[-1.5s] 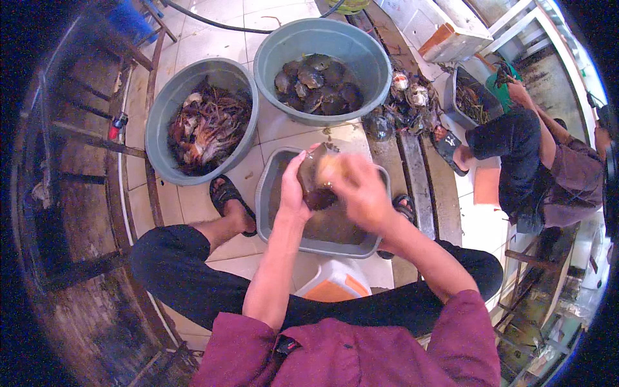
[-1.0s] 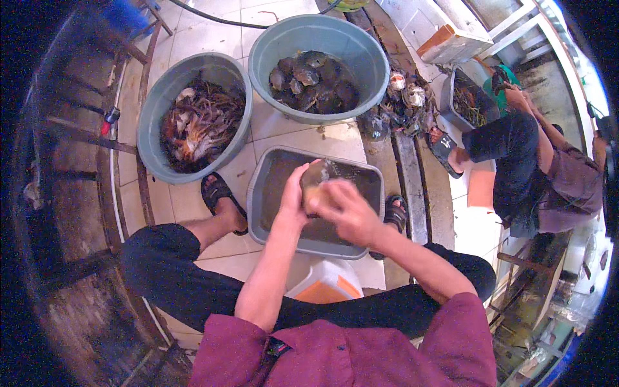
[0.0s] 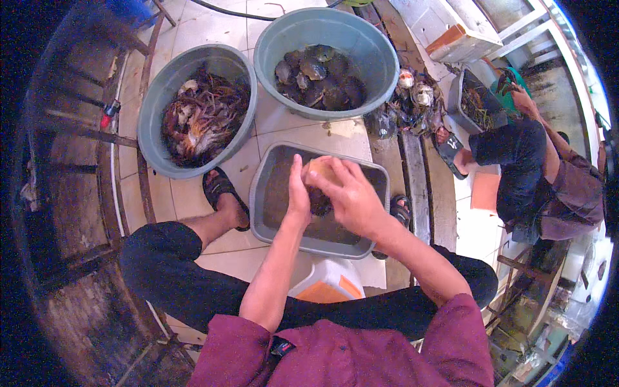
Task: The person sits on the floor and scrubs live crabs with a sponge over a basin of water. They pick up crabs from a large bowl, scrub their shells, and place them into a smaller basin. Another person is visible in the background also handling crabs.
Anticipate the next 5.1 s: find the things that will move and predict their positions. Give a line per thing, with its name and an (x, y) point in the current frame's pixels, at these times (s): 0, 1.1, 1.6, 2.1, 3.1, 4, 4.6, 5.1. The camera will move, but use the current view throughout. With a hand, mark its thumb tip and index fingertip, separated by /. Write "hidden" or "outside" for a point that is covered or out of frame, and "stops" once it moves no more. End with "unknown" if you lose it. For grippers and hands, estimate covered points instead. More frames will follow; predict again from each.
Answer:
crab shell: (318, 193) (321, 186) (321, 184) (313, 169) (315, 177) (295, 201) (299, 204) (303, 195)
small wooden scrub brush: (321, 171) (326, 155) (328, 157) (317, 196) (328, 164) (348, 193) (352, 186) (338, 187)
left hand: (296, 155)/(330, 158) (315, 160)/(330, 154) (310, 157)/(329, 156) (296, 151)/(318, 148) (303, 156)/(325, 153) (282, 184)/(298, 187) (288, 187)/(302, 190) (288, 177)/(306, 179)
right hand: (332, 197)/(313, 175) (345, 184)/(325, 159) (345, 186)/(324, 158) (333, 218)/(312, 202) (341, 190)/(321, 170) (349, 194)/(349, 187) (352, 189)/(356, 179) (338, 185)/(340, 175)

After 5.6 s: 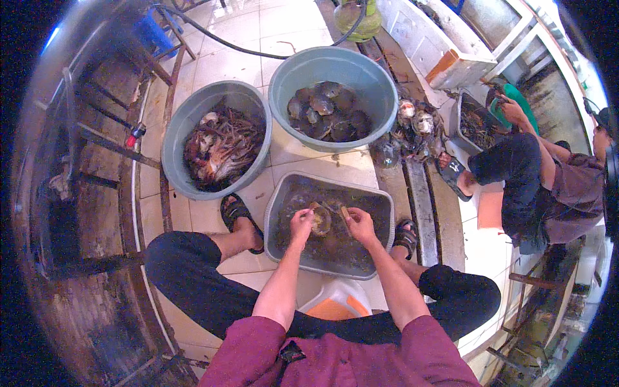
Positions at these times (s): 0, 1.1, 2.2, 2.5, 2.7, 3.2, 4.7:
crab shell: (319, 221) (306, 215) (302, 219) (308, 223) (310, 222) (328, 213) (301, 203)
small wooden scrub brush: (345, 217) (336, 216) (346, 217) (345, 215) (344, 214) (342, 212) (326, 208)
left hand: (312, 211)/(309, 211) (294, 203)/(305, 201) (301, 200)/(304, 199) (308, 206)/(314, 210) (303, 206)/(315, 206) (316, 201)/(328, 198) (282, 190)/(285, 179)
right hand: (346, 214)/(349, 210) (333, 217)/(334, 211) (338, 221)/(344, 212) (347, 204)/(351, 204) (335, 216)/(339, 212) (342, 215)/(343, 204) (334, 227)/(319, 210)

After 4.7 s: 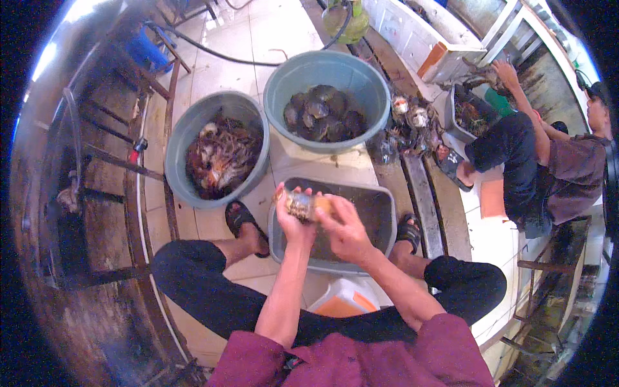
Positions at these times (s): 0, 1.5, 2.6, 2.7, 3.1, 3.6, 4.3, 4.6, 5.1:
small wooden scrub brush: (324, 207) (319, 214) (320, 221) (338, 206) (331, 216) (332, 210) (329, 207) (333, 207) (320, 223)
left hand: (282, 194)/(284, 183) (282, 191)/(291, 181) (287, 185)/(297, 179) (282, 187)/(291, 181) (291, 189)/(299, 183) (284, 188)/(294, 182) stops
right hand: (334, 225)/(317, 210) (337, 227)/(322, 213) (338, 232)/(321, 222) (342, 226)/(327, 214) (336, 232)/(324, 220) (341, 231)/(324, 217) (334, 226)/(320, 210) (338, 226)/(323, 209) (342, 224)/(325, 213)

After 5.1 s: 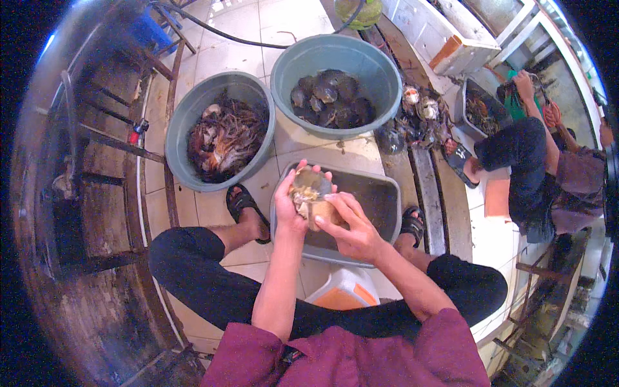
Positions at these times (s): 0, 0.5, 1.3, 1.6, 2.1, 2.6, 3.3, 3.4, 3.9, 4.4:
crab shell: (309, 193) (305, 203) (319, 218) (324, 211) (333, 195) (331, 207) (339, 208) (333, 209) (330, 207) (320, 194)
small wooden scrub brush: (324, 214) (351, 220) (373, 207) (342, 196) (352, 179) (334, 183) (335, 182) (330, 188) (360, 184) (353, 185)
left hand: (288, 175)/(297, 166) (283, 188)/(298, 181) (307, 204)/(318, 203) (309, 201)/(316, 197) (336, 201)/(330, 187) (304, 189)/(315, 196) (312, 186)/(313, 201) (307, 185)/(309, 199) (304, 183)/(303, 196) (292, 175)/(316, 170)
right hand: (346, 216)/(330, 204) (353, 222)/(351, 213) (367, 207)/(372, 200) (342, 198)/(340, 186) (352, 185)/(349, 169) (344, 198)/(327, 185) (348, 193)/(333, 183) (346, 198)/(328, 190) (365, 189)/(357, 178) (352, 183)/(353, 170)

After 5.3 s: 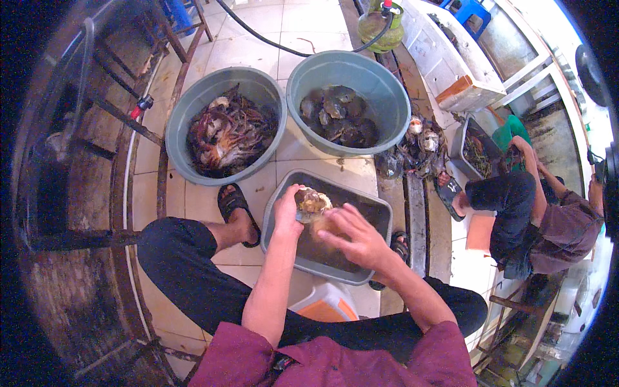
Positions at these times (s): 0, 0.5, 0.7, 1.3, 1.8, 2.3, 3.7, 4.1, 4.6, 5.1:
crab shell: (311, 204) (310, 208) (311, 209) (304, 208) (311, 210) (310, 212) (318, 209) (316, 211) (318, 212) (318, 218)
small wooden scrub brush: (322, 227) (335, 216) (322, 227) (322, 227) (325, 220) (346, 209) (325, 232) (329, 231) (353, 204) (340, 218)
left hand: (296, 183)/(302, 185) (296, 189)/(298, 191) (297, 191)/(298, 193) (288, 196)/(291, 196) (295, 197)/(300, 198) (294, 195)/(300, 194) (310, 185)/(320, 185) (306, 187)/(316, 185) (307, 187)/(316, 187) (315, 191)/(324, 192)
right hand: (343, 241)/(321, 233) (343, 237)/(328, 225) (341, 238)/(329, 225) (339, 236)/(329, 221) (338, 236)/(326, 223) (339, 232)/(334, 220) (338, 244)/(326, 236) (347, 242)/(332, 230) (357, 222)/(345, 208) (348, 240)/(334, 220)

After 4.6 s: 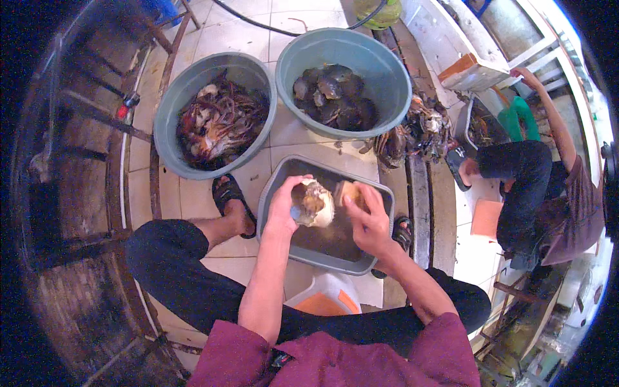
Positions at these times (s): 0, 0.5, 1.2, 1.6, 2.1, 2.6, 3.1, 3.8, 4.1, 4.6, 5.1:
crab shell: (312, 203) (311, 210) (313, 209) (305, 189) (307, 194) (300, 194) (298, 193) (287, 190) (298, 192) (306, 197) (306, 204)
small wooden scrub brush: (348, 194) (334, 211) (339, 216) (333, 194) (338, 193) (340, 193) (339, 190) (333, 191) (323, 206) (317, 222) (342, 192)
left hand: (299, 176)/(309, 176) (307, 181)/(317, 182) (309, 180)/(318, 178) (296, 176)/(301, 166) (299, 183)/(303, 169) (288, 181)/(292, 170) (281, 181)/(285, 168) (263, 170)/(269, 162) (276, 167)/(284, 165) (289, 175)/(293, 176) (291, 181)/(295, 182)
right hand: (353, 213)/(339, 199) (343, 234)/(327, 214) (347, 235)/(330, 223) (339, 214)/(333, 197) (341, 214)/(338, 195) (345, 213)/(340, 193) (344, 214)/(338, 192) (338, 218)/(332, 194) (342, 221)/(330, 204) (336, 235)/(317, 224) (350, 210)/(337, 192)

